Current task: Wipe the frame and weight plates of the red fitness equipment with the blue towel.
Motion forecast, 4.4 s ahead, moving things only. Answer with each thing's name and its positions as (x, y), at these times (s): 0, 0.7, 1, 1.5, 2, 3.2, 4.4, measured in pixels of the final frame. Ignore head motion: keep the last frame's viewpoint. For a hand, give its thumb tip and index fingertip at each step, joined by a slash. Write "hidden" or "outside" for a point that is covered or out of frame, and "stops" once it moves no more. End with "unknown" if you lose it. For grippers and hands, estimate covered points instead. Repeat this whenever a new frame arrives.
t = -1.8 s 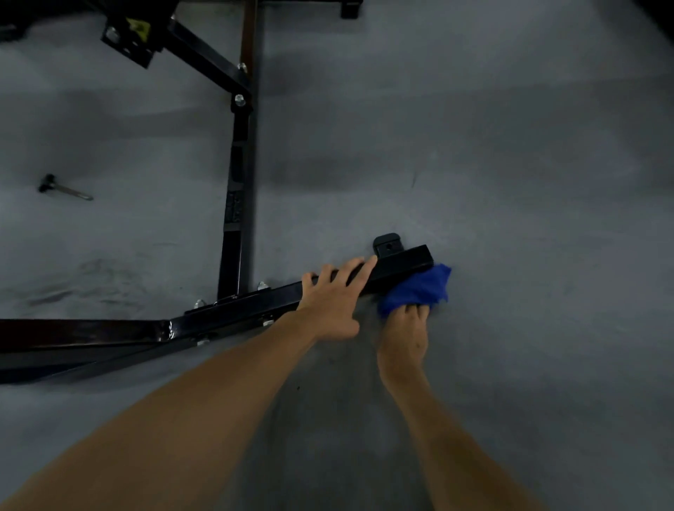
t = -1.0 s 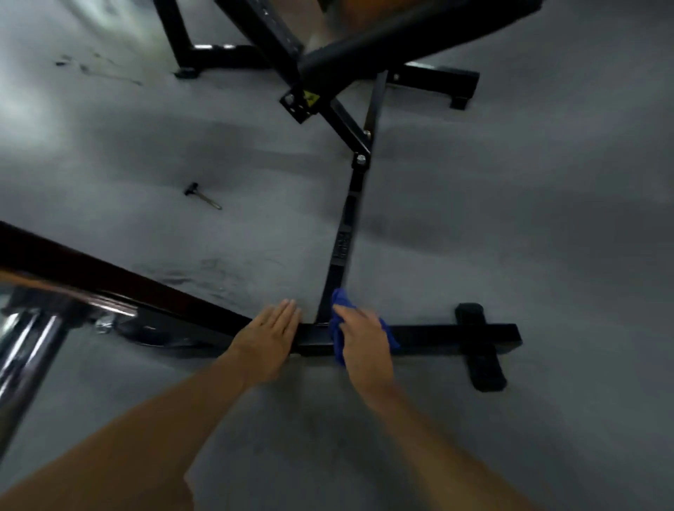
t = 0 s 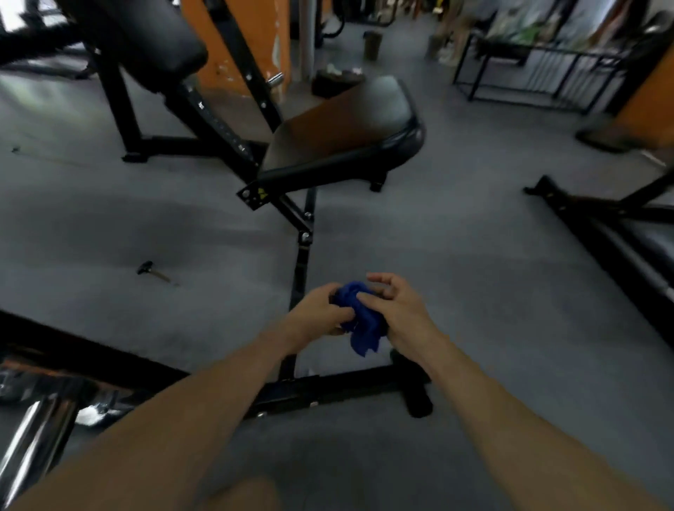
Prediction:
blue towel: (361, 316) (574, 130) (599, 133) outside hidden hidden hidden
left hand: (353, 315)/(353, 304) (539, 73)/(559, 71) (545, 17)/(595, 17) unknown
right hand: (356, 297)/(365, 280) (664, 84)/(658, 43) (654, 40)/(611, 16) unknown

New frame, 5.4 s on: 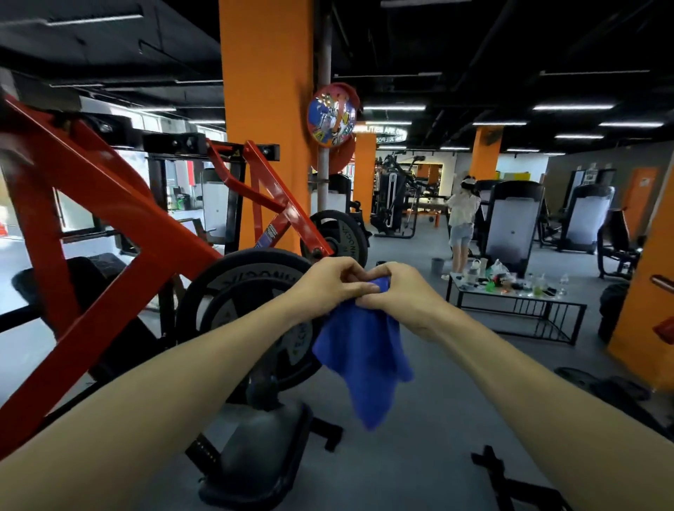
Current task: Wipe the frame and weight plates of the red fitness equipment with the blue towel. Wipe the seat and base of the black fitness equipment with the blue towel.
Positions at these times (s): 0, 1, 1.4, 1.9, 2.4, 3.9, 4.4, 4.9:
blue towel: (363, 348) (364, 236) (347, 235) (333, 229) (271, 234) (234, 255) (160, 212) (196, 243)
left hand: (378, 287)/(368, 282) (349, 219)/(351, 212) (324, 214)/(333, 214) (317, 223)/(317, 216) (261, 219)/(256, 212) (226, 254)/(214, 262) (228, 253)/(220, 259) (210, 241)/(196, 244)
right hand: (357, 300)/(364, 279) (372, 203)/(371, 200) (354, 208)/(354, 204) (336, 207)/(335, 204) (275, 215)/(272, 212) (244, 265)/(226, 253) (164, 216)/(140, 192) (216, 271)/(196, 255)

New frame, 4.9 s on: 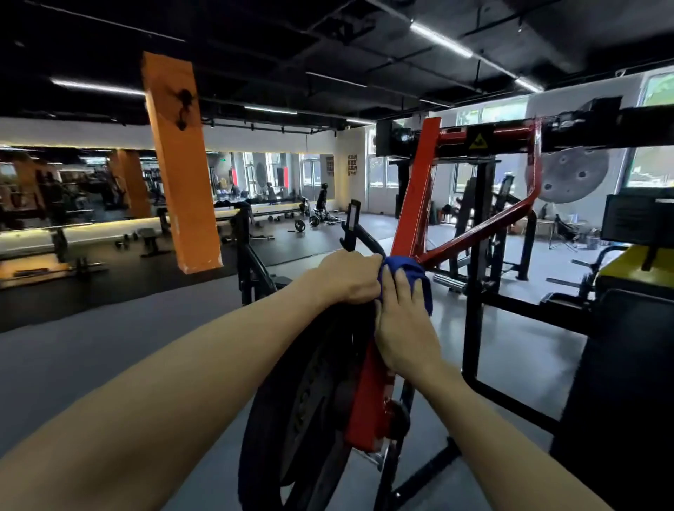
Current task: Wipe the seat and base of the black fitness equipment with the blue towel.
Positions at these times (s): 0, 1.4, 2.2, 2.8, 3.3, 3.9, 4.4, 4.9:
blue towel: (405, 276) (433, 155) (414, 218) (416, 331) (399, 330) (417, 304) (421, 323) (424, 334)
left hand: (375, 273)/(370, 268) (406, 241)/(417, 210) (364, 266)/(403, 260) (394, 299)/(387, 305) (385, 287)/(419, 269) (394, 300)/(412, 281) unknown
right hand: (383, 315)/(385, 285) (418, 150)/(422, 140) (395, 227)/(411, 202) (374, 351)/(381, 300) (380, 337)/(412, 305) (387, 294)/(416, 278) unknown

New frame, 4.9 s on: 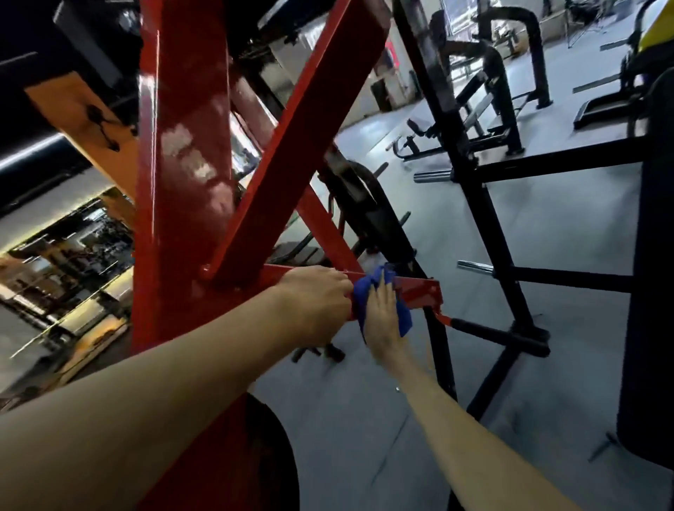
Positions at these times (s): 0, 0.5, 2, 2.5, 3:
blue towel: (381, 300) (405, 302) (447, 300) (450, 321) (522, 337)
right hand: (367, 289)/(370, 283) (392, 292)/(397, 288) (451, 293)/(448, 298) (456, 334)/(444, 326) (525, 348)/(505, 319)

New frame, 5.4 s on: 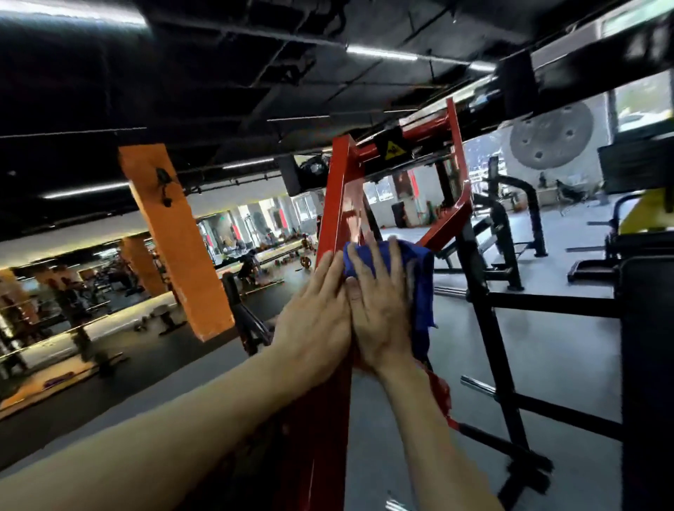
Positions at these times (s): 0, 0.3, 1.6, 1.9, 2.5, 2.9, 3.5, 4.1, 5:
blue towel: hidden (486, 218) (463, 225) (459, 196) (537, 172) (584, 44) (542, 63) outside outside

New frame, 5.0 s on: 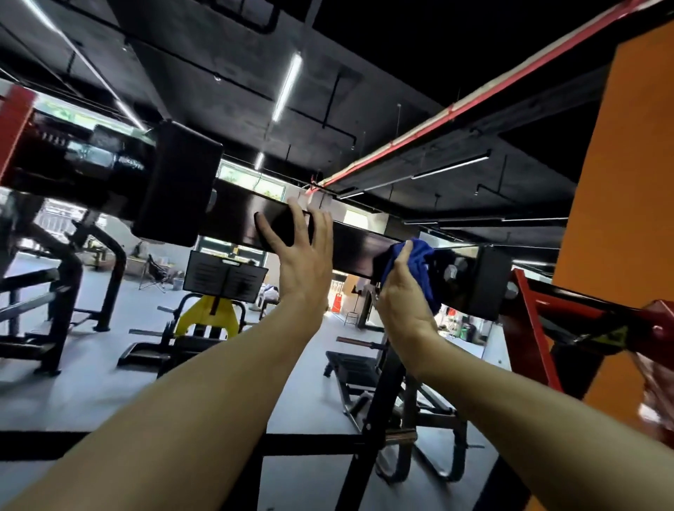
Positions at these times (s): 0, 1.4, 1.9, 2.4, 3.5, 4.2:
blue towel: (417, 271) (557, 400) (568, 428) outside outside hidden
left hand: (322, 271)/(317, 208) (501, 333)/(521, 271) (539, 340)/(545, 286) (671, 414)/(650, 332) (659, 396)/(636, 312) outside
right hand: (407, 292)/(401, 264) (533, 443)/(542, 445) outside/(527, 455) outside outside unknown

